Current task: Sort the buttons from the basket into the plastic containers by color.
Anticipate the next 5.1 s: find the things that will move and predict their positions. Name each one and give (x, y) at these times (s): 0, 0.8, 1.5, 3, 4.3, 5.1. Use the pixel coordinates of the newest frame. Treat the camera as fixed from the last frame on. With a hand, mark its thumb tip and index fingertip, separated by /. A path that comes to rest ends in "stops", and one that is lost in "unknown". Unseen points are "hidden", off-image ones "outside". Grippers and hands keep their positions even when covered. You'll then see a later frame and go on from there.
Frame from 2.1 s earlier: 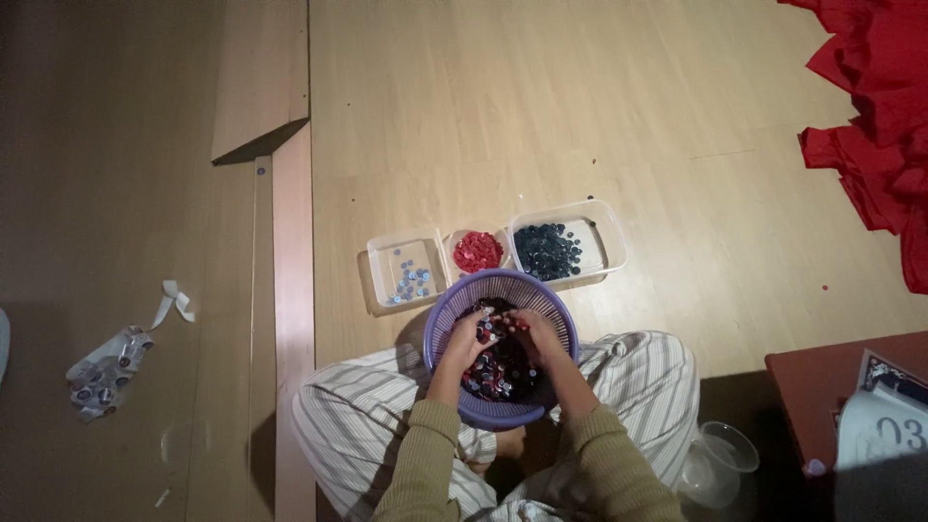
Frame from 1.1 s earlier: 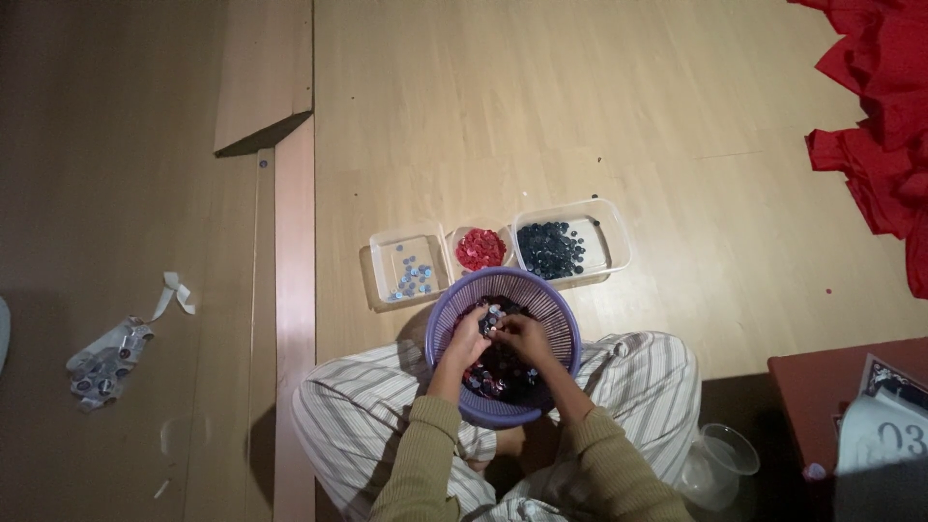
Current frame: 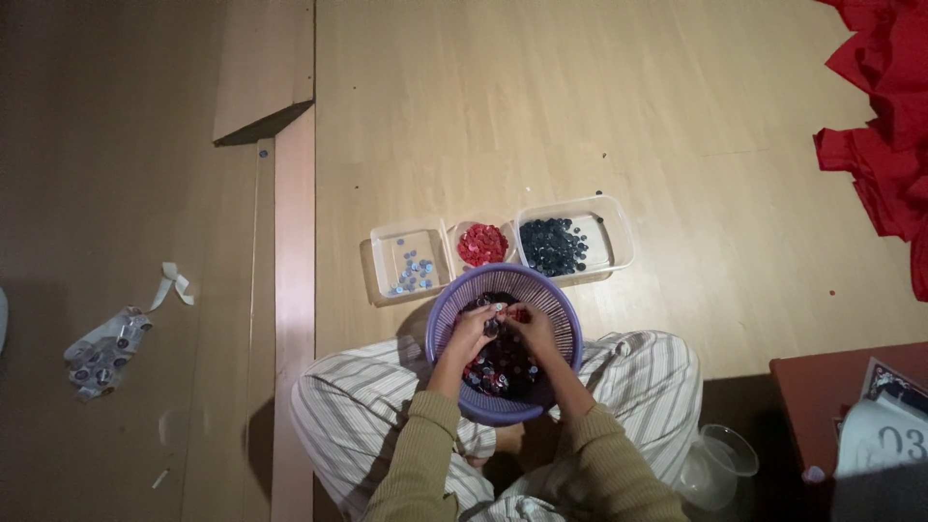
bunch of red buttons: (519, 315) (520, 313) (521, 309) (488, 231) hidden hidden
left hand: (496, 306)/(498, 306) (492, 306)/(496, 304) (493, 302)/(499, 300) (511, 341)/(500, 318) (499, 324)/(496, 317) (495, 317)/(497, 310)
right hand: (502, 317)/(508, 308) (515, 308)/(511, 307) (511, 306)/(512, 303) (487, 238)/(482, 240) (521, 329)/(517, 323) (513, 318)/(516, 318)

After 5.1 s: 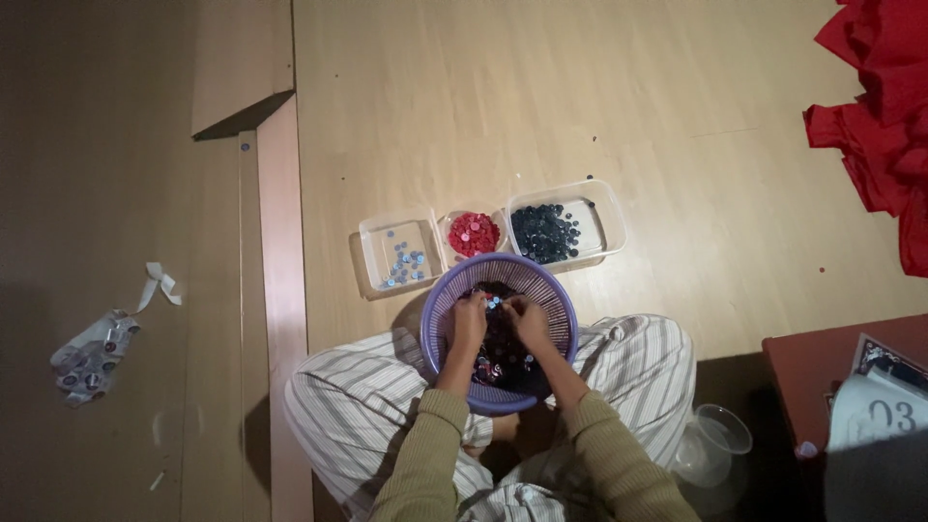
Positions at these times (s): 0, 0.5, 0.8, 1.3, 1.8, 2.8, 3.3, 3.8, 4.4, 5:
left hand: (485, 302)/(487, 296) (493, 311)/(495, 313) (488, 306)/(484, 303) (486, 303)/(488, 300) (489, 300)/(490, 298) (473, 311)/(474, 298) (476, 314)/(478, 298) (489, 324)/(479, 320) (482, 299)/(477, 304) (481, 296)/(480, 292)
right hand: (503, 303)/(506, 302) (507, 296)/(503, 293) (509, 299)/(508, 297) (499, 338)/(501, 334) (507, 300)/(502, 304) (506, 296)/(506, 308) (504, 304)/(508, 299) (509, 295)/(510, 297) (507, 298)/(505, 299) (512, 304)/(514, 314)

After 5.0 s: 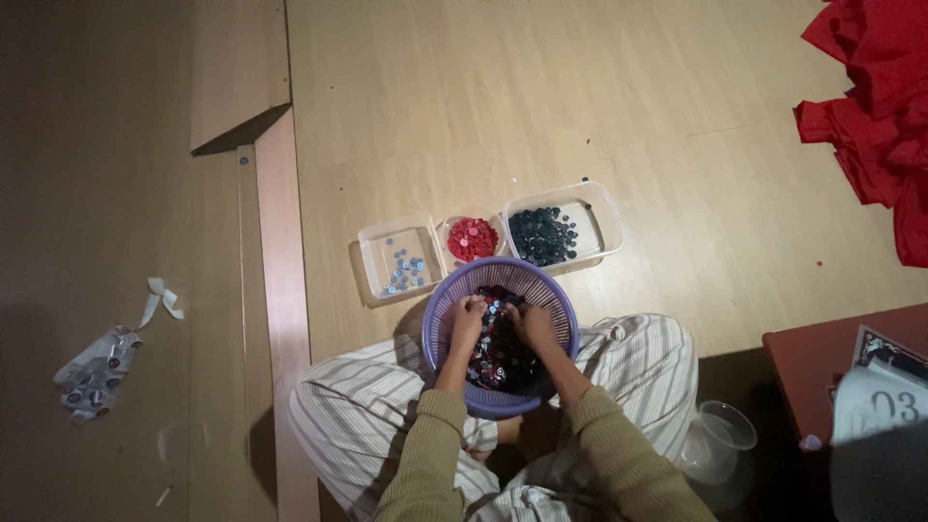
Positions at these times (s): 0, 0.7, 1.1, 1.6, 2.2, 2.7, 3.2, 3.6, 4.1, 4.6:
left hand: (481, 299)/(480, 296) (483, 298)/(483, 297) (492, 310)/(487, 315) (494, 312)/(484, 309) (494, 311)/(489, 315) (483, 303)/(488, 306) (490, 297)/(492, 318) (475, 297)/(487, 299) (491, 311)/(489, 308) (486, 297)/(485, 301)
right hand: (512, 307)/(515, 317) (502, 308)/(503, 307) (503, 314)/(503, 313) (507, 311)/(510, 314) (507, 330)/(509, 330) (503, 326)/(506, 320) (507, 312)/(513, 313) (508, 308)/(512, 306) (505, 314)/(505, 312) (502, 294)/(497, 294)

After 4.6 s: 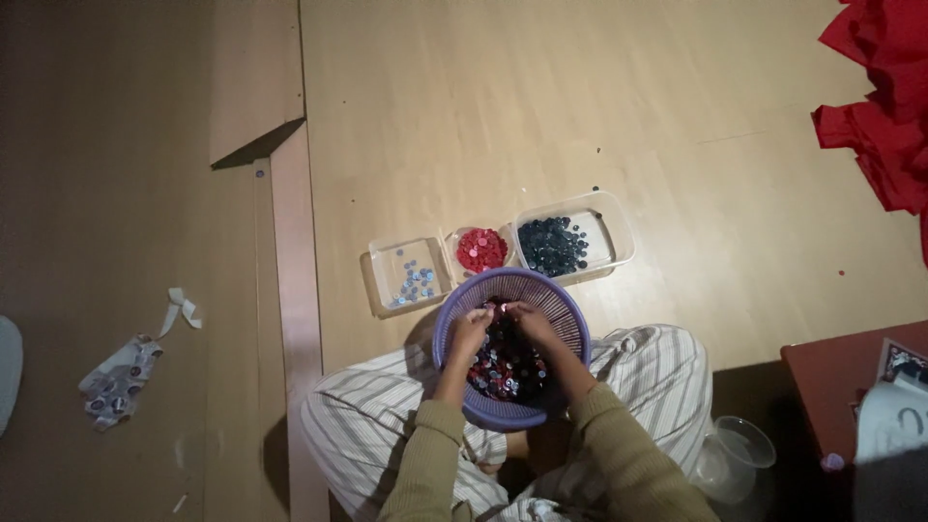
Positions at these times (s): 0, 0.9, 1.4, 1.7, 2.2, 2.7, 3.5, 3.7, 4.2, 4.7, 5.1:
left hand: (492, 308)/(490, 312) (488, 306)/(492, 318) (481, 307)/(486, 326) (498, 330)/(486, 332) (497, 319)/(497, 321) (498, 313)/(497, 314) (489, 318)/(489, 316) (493, 315)/(490, 315) (483, 318)/(487, 316) (478, 336)/(474, 332) (479, 329)/(473, 329)
right hand: (508, 305)/(503, 305) (518, 300)/(512, 312) (499, 321)/(487, 312) (528, 334)/(526, 342) (512, 318)/(512, 324) (511, 310)/(510, 316) (509, 321)/(507, 317) (512, 322)/(510, 320) (512, 313)/(512, 310) (500, 326)/(501, 322) (504, 330)/(502, 322)

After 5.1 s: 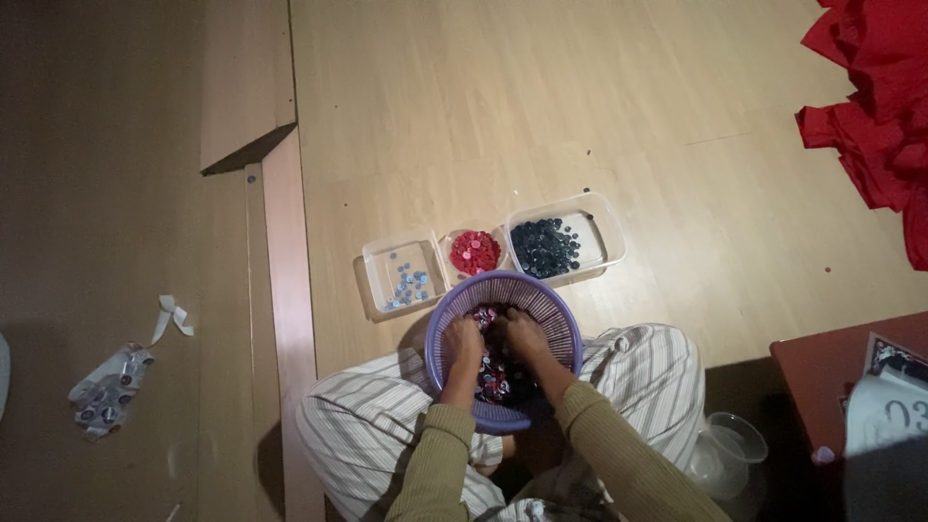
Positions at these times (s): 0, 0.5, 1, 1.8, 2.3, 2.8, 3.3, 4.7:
bunch of red buttons: hidden (501, 317) (499, 308) (499, 316) (498, 315) (498, 314) (498, 313) (489, 260)
left hand: (476, 330)/(470, 330) (485, 341)/(479, 338) (486, 302)/(493, 320) (485, 297)/(485, 317) (484, 308)/(480, 329) (494, 315)/(491, 312) (482, 309)/(480, 312) (510, 339)/(502, 338)
right hand: (501, 330)/(499, 322) (496, 316)/(502, 317) (496, 307)/(500, 319) (495, 319)/(499, 321) (497, 325)/(499, 326) (497, 309)/(497, 309) (492, 307)/(489, 312) (480, 268)/(480, 273)

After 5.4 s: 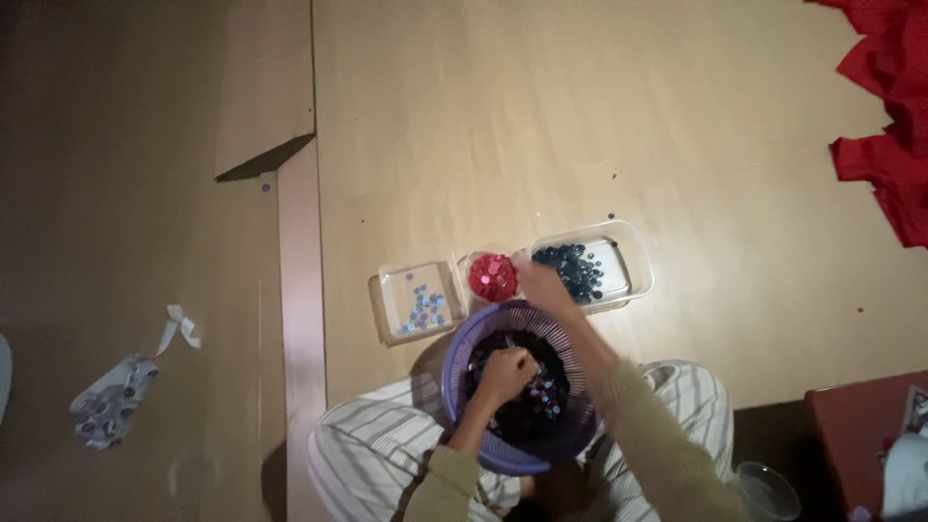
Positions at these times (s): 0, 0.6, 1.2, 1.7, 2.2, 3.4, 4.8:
left hand: (535, 364)/(526, 371) (495, 276)/(487, 260) (484, 268)/(484, 246) (509, 336)/(493, 330) (502, 369)/(484, 342) (488, 315)/(490, 310) (488, 321)/(493, 310)
right hand: (523, 265)/(515, 279) (515, 303)/(524, 304) (511, 302)/(521, 305) (517, 332)/(514, 327) (512, 350)/(534, 333) (528, 323)/(524, 310) (535, 310)/(530, 314)

